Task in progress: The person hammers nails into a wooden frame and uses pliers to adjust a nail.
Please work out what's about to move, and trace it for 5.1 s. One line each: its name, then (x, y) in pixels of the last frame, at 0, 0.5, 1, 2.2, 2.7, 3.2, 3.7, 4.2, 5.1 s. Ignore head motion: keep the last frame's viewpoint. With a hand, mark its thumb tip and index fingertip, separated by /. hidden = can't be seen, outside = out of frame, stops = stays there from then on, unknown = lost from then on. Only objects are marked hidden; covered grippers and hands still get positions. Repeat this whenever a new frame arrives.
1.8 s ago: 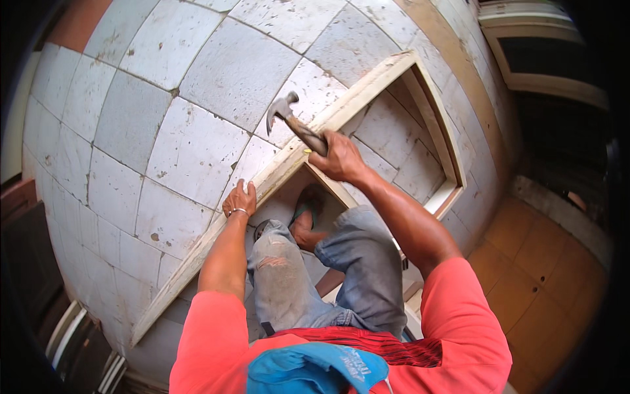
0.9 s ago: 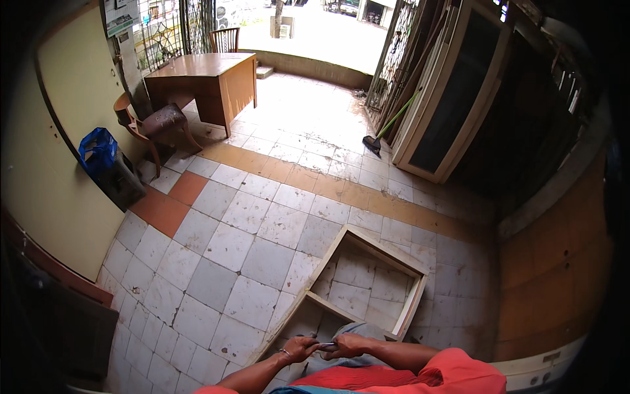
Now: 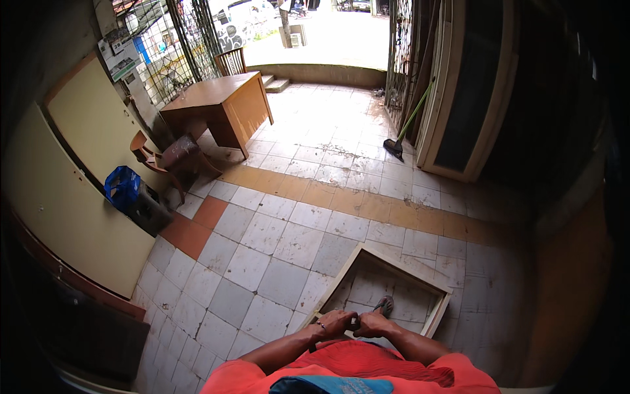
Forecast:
claw hammer with wooden handle: (354, 322) (423, 283) (418, 288) (405, 249) stops
long steel nail: hidden (354, 267) (348, 247) (360, 228) (343, 221) (357, 233) (348, 230) (359, 240) (358, 233)
left hand: (350, 327)/(354, 320) (358, 269)/(359, 266) (352, 252)/(349, 248) (361, 226)/(360, 225) (344, 220)/(342, 218) (358, 230)/(357, 230) (348, 227)/(346, 226) (361, 236)/(359, 237) (359, 234)/(359, 232)
right hand: (358, 336)/(359, 329) (426, 294)/(431, 291) (416, 294)/(422, 294) (402, 253)/(406, 245) (403, 253)/(407, 247) (400, 254)/(406, 247) (399, 258)/(406, 249) stops

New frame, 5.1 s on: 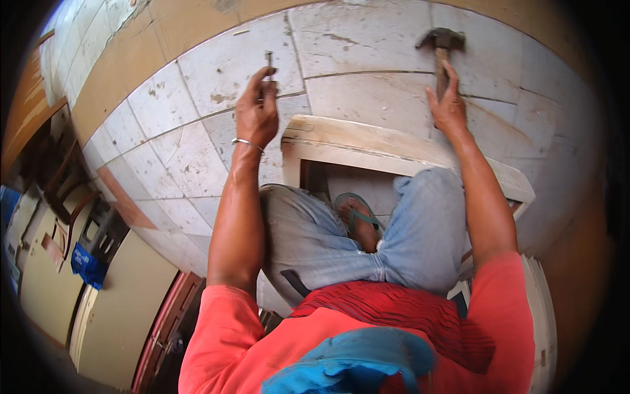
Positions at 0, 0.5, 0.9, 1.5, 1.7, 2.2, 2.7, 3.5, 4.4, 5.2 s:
claw hammer with wooden handle: (441, 69) (499, 152) (533, 200) (525, 203) (524, 204) (521, 204) (521, 194) (529, 172) (533, 174) (538, 176)
long steel nail: (270, 79) (249, 102) (463, 129) (454, 138) (451, 142) (450, 144) (451, 135) (447, 125) (531, 156) (531, 158)
left hand: (272, 85)/(271, 72) (262, 107)/(261, 92) (454, 131)/(452, 123) (452, 143)/(444, 141) (451, 145)/(442, 143) (450, 146)/(440, 145) (453, 139)/(443, 136) (452, 123)/(444, 114) (535, 155)/(533, 148) (533, 158)/(532, 151)
right hand: (428, 90)/(446, 63) (482, 168)/(496, 158) (522, 194)/(519, 199) (516, 200)/(510, 207) (518, 200)/(512, 203) (515, 201)/(511, 206) (513, 195)/(506, 200) (514, 189)/(531, 174) (521, 189)/(535, 174) (530, 188)/(541, 169)

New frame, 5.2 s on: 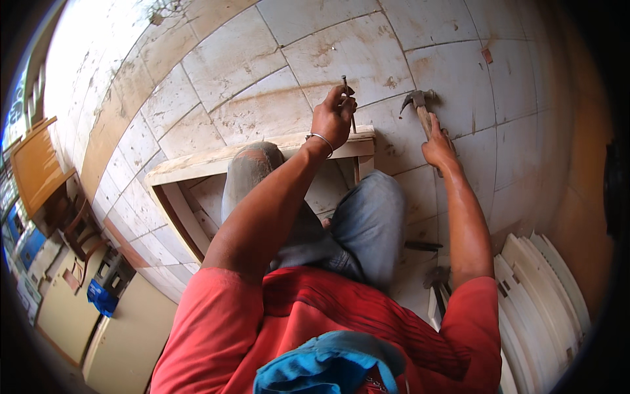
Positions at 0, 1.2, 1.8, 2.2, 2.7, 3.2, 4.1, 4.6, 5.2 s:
claw hammer with wooden handle: (425, 120) (398, 60) (422, 14) (383, 93) (419, 106) (401, 124) (401, 124) (401, 124) (398, 114)
long steel nail: (349, 103) (359, 95) (358, 97) (354, 108) (356, 100) (362, 108) (397, 116) (379, 86) (347, 102)
left hand: (352, 101)/(351, 94) (358, 102)/(355, 99) (357, 101)/(355, 99) (359, 105)/(355, 109) (316, 108)/(303, 106) (317, 114)/(306, 116) (315, 113)/(304, 111) (357, 106)/(359, 93) (351, 114)/(349, 101)
right hand: (429, 143)/(436, 111) (406, 58)/(402, 34) (403, 34)/(401, 12) (394, 88)/(384, 67) (415, 119)/(425, 96) (353, 59)/(348, 79) (447, 84)/(436, 111) (402, 34)/(400, 56) (397, 122)/(414, 118)

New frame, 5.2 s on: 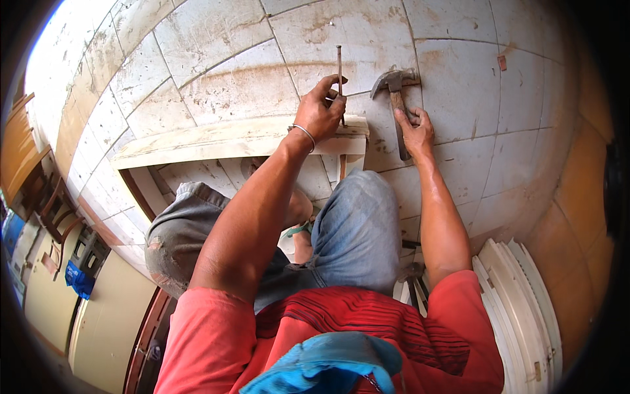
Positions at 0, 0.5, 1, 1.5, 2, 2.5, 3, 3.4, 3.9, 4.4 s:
claw hammer with wooden handle: (398, 106) (429, 97) (427, 59) (412, 51) (447, 29) (398, 38) (417, 36) (404, 97) stops
long steel nail: (341, 86) (348, 86) (343, 84) (346, 86) (351, 84) (347, 85) (349, 85) (348, 93) (361, 129) (409, 110)
left hand: (344, 100)/(343, 85) (348, 101)/(347, 87) (344, 96)/(343, 79) (348, 101)/(348, 93) (351, 101)/(351, 96) (350, 102)/(349, 96) (345, 101)/(339, 96) (296, 103)/(281, 100) (299, 103)/(283, 100) (305, 104)/(295, 103)
right hand: (394, 115)/(412, 111) (418, 101)/(417, 106) (415, 69)/(421, 63) (407, 61)/(415, 43) (409, 7)/(413, 9) (401, 18)/(410, 19) (408, 59)/(411, 35) (335, 27)/(336, 38) (357, 106)/(357, 130) (447, 84)/(436, 115)

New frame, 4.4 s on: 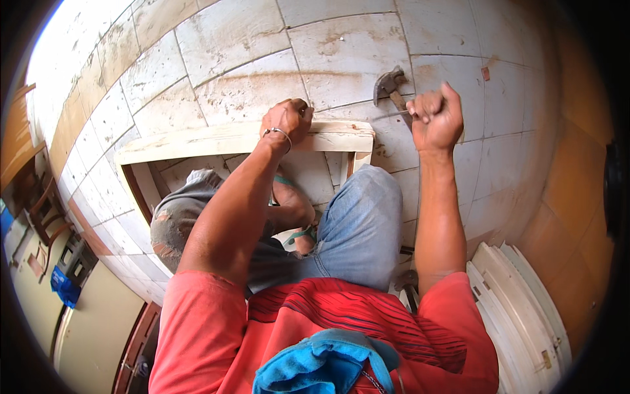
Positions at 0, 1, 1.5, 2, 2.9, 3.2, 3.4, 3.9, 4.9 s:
long steel nail: (409, 112) (407, 184) (409, 208) stops
black pincer pliers: (407, 250) (407, 250) (397, 249) (434, 234) (384, 77) (373, 85) (368, 88) (366, 86) (458, 92)
left hand: (316, 109)/(305, 109) (330, 119)/(324, 118) (289, 100)/(274, 106) (298, 102)/(285, 109) (349, 102)/(345, 93) (348, 103)/(343, 99) (348, 107)/(342, 106) (350, 111)/(345, 112) (342, 98)/(340, 94)
right hand: (441, 87)/(433, 113) (402, 178)/(402, 183) (380, 238)/(375, 242) (414, 235)/(410, 237) (406, 45)/(391, 56) (394, 42)/(391, 69) (388, 45)/(382, 69) (379, 42)/(349, 53) (442, 60)/(453, 69)

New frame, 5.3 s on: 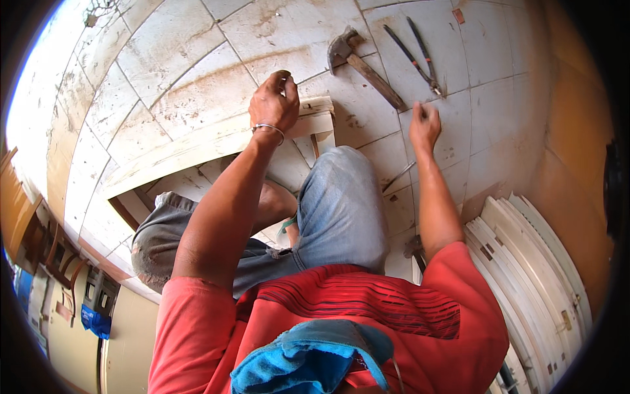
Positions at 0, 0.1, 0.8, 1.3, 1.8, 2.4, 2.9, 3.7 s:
claw hammer with wooden handle: (366, 72) (366, 72) (366, 72) (366, 72) (366, 72) (366, 69) (385, 49) (377, 18)
long steel nail: (398, 177) (398, 177) (312, 46) (300, 65) (292, 64) (313, 72) (312, 70) (323, 65)
left hand: (290, 80)/(287, 76) (292, 79)/(290, 76) (312, 50)/(319, 52) (290, 56)/(297, 59) (282, 53)/(283, 50) (316, 72)/(312, 64) (314, 70)/(312, 60) (326, 71)/(326, 61)
right hand: (412, 105)/(423, 112) (415, 141)/(423, 151) (323, 53)/(321, 49) (337, 78)/(353, 91) (342, 71)/(332, 72) (367, 83)/(381, 66) (376, 58)/(384, 57) (377, 15)/(379, 22)

